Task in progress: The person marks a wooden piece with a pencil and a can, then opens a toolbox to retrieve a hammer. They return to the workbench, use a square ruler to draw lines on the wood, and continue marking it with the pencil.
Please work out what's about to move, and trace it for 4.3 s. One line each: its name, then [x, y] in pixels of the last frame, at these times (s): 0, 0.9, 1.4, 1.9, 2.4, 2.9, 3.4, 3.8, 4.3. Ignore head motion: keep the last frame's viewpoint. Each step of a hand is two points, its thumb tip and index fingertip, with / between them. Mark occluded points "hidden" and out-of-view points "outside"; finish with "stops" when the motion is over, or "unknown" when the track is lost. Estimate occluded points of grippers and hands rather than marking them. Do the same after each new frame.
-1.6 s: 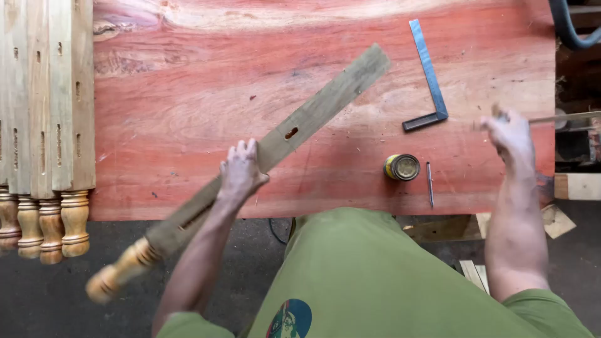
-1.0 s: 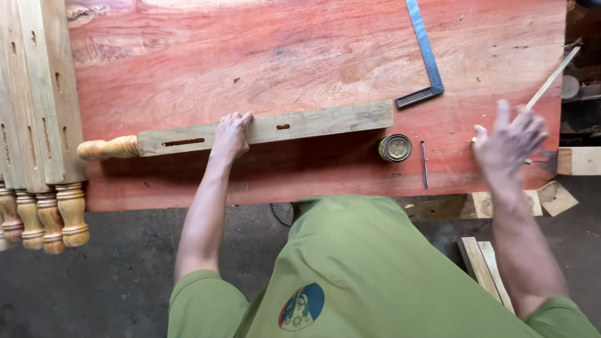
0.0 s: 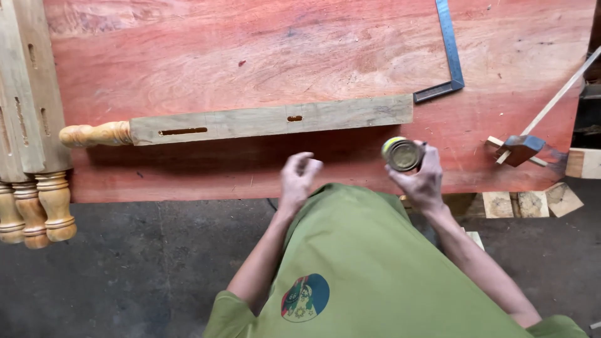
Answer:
pencil: [422, 155] [357, 143] [356, 142] [352, 139] [350, 139] [349, 139] [353, 139] [353, 140] [385, 113]
small yellow tin can: [402, 154] [338, 145] stops
left hand: [321, 163]/[313, 153] [341, 147]/[327, 135] stops
right hand: [390, 168]/[417, 144] [341, 142]/[342, 131] [340, 142]/[340, 135] [334, 138]/[334, 133] [333, 138]/[332, 132] [332, 137]/[333, 133] [336, 141]/[337, 130] [336, 142]/[336, 132] [383, 101]/[373, 112]

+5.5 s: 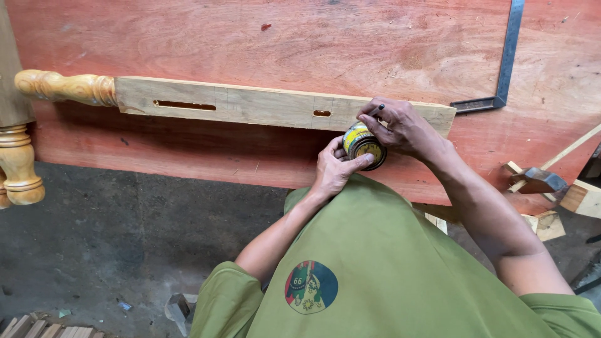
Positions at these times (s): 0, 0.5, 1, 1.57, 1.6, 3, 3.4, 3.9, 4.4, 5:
wooden leg with turned end and slots: [242, 105] [242, 105] [242, 105] [242, 105] [242, 105] [271, 91] [267, 89] [274, 87] [280, 92] [254, 105]
pencil: [371, 115] [382, 117] [388, 117] [372, 115] [372, 115] [491, 228] [366, 236] [310, 240] [278, 254] [345, 172]
small yellow tin can: [363, 146] [365, 148] [364, 148] [364, 147] [364, 147] [441, 161] stops
left hand: [372, 156]/[355, 138] [372, 157]/[355, 138] [372, 156]/[355, 137] [372, 156]/[355, 137] [372, 156]/[355, 137] [286, 130]/[279, 100] [278, 130]/[273, 94] [279, 132]/[274, 95] [279, 141]/[278, 107] [262, 138]/[263, 113]
right hand: [364, 117]/[359, 117] [376, 116]/[370, 115] [385, 115]/[379, 114] [365, 115]/[359, 117] [364, 116]/[358, 117] [453, 199]/[497, 202] [365, 230]/[361, 228] [305, 234]/[303, 234] [274, 246]/[270, 246] [342, 163]/[342, 167]

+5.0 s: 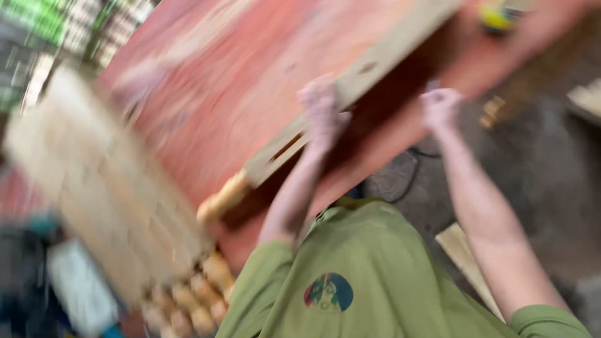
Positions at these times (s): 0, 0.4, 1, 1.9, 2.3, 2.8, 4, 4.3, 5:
wooden leg with turned end and slots: [324, 105] [350, 51] [350, 51] hidden hidden hidden hidden hidden hidden
pencil: [433, 90] [397, 102] hidden hidden hidden hidden hidden hidden hidden
left hand: [346, 109]/[332, 87] [312, 206]/[285, 195] outside outside outside outside outside outside outside
right hand: [424, 93]/[428, 94] [334, 125]/[342, 102] [193, 266]/[186, 249] [62, 334]/[68, 317] [84, 308]/[77, 298] outside outside outside outside

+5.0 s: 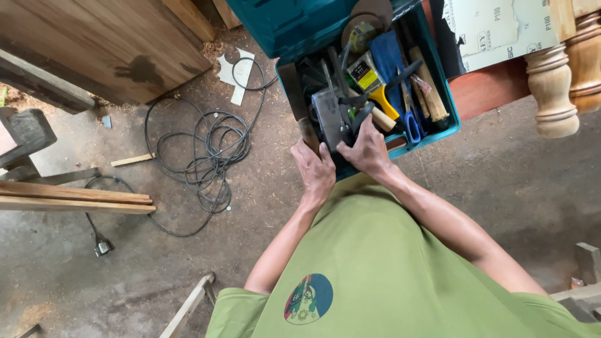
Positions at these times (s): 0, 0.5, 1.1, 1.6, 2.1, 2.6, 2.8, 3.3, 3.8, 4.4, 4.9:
wide blade with wooden handle: [303, 122] [310, 112] [313, 118] stops
yellow-handled paintbrush: [370, 83] [370, 83] [372, 75] [377, 73] [373, 75] [378, 76] [382, 78] [366, 84] [410, 66] [406, 77] [366, 59]
blue-handled scissors: [409, 119] [409, 119] [409, 119] [426, 123] [418, 115] stops
flat blue packet: [388, 58] [388, 58] [393, 53] [391, 52] [372, 60] [379, 62] [392, 59] [370, 63] [406, 42] [400, 52] [364, 42]
grey plastic blister pack: [329, 117] [326, 105] stops
chisel with wooden handle: [425, 77] [425, 77] [438, 62] [454, 68] [443, 67] [436, 69] [436, 69] [438, 76] stops
left hand: [321, 146]/[306, 136] [331, 137]/[305, 119] [416, 99]/[429, 76] [448, 102]/[420, 93] [401, 98]/[411, 80] [418, 102]/[418, 70] [439, 93]/[436, 63] [375, 144]/[387, 143] [339, 152]/[351, 148] [389, 118]/[384, 88] [349, 111]/[348, 108]
right hand: [338, 142]/[357, 118] [352, 144]/[353, 124] [450, 90]/[457, 75] [473, 95]/[479, 79] [461, 90]/[469, 71] [450, 89]/[468, 69] [461, 85]/[472, 70] [376, 110]/[399, 71] [406, 91]/[418, 79] [407, 98]/[417, 84] [370, 83]/[385, 61]

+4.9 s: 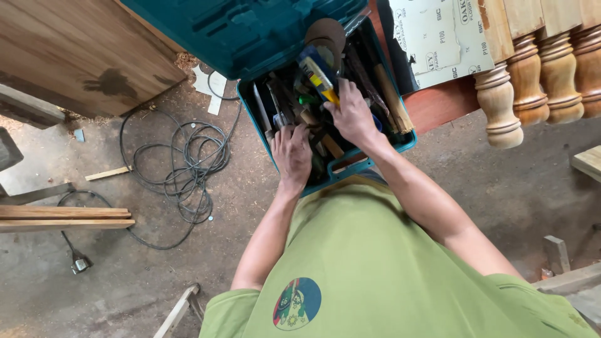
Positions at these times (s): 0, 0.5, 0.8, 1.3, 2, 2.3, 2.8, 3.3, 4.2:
teal plastic toolbox: [324, 94] [324, 94] [330, 101] [333, 96] [329, 111] [324, 117] [340, 127] [330, 109] [319, 103]
wide blade with wooden handle: [268, 130] [268, 130] [268, 130] [275, 138] stops
yellow-handled paintbrush: [320, 80] [334, 84] stops
flat blue packet: [317, 64] [318, 80] stops
left hand: [306, 131]/[305, 128] [195, 63]/[145, 65] [119, 34]/outside [147, 72]/[125, 24] [294, 217]/[277, 187] [314, 204]/[286, 180] [213, 119]/[223, 110] [234, 100]/[236, 102] [195, 56]/[203, 66]
right hand: [326, 103]/[339, 81] [399, 132]/[411, 124] [417, 169]/[414, 175] [286, 198]/[290, 184] [365, 226]/[369, 213] [416, 245]/[427, 235] [404, 135]/[420, 118] [383, 87]/[379, 65] [362, 88]/[360, 83]

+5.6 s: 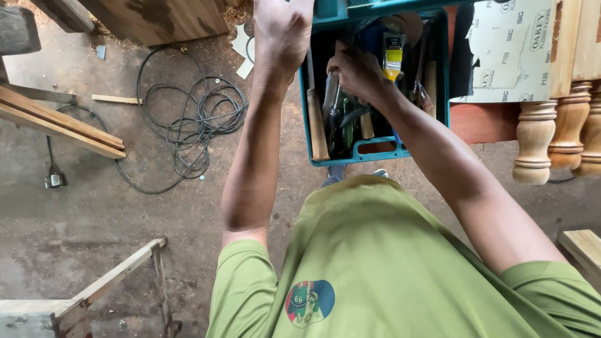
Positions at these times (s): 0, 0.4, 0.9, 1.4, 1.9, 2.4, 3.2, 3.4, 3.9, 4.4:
teal plastic toolbox: [376, 83] [377, 82] [379, 79] [375, 79] [387, 75] [397, 76] [393, 88] [375, 85] [372, 88] [413, 101]
yellow-handled paintbrush: [393, 58] [393, 58] [393, 58] [393, 58] [409, 53] [402, 57] hidden hidden hidden hidden
grey plastic blister pack: [332, 89] [342, 86] [390, 33] [345, 44] [345, 44] [345, 44] hidden hidden hidden hidden
left hand: [309, 2]/outside outside outside outside outside outside [333, 130]/[302, 103] [323, 150]/[301, 133] [342, 150]/[319, 148] [417, 157]/[386, 165]
right hand: [333, 70]/[330, 74] [351, 53]/[341, 57] [425, 26]/[415, 25] [386, 35]/[398, 23] [404, 83]/[411, 83] [422, 118]/[435, 110] [467, 166]/[465, 163] [457, 185]/[456, 180] [480, 218]/[474, 209] [504, 247]/[500, 238]

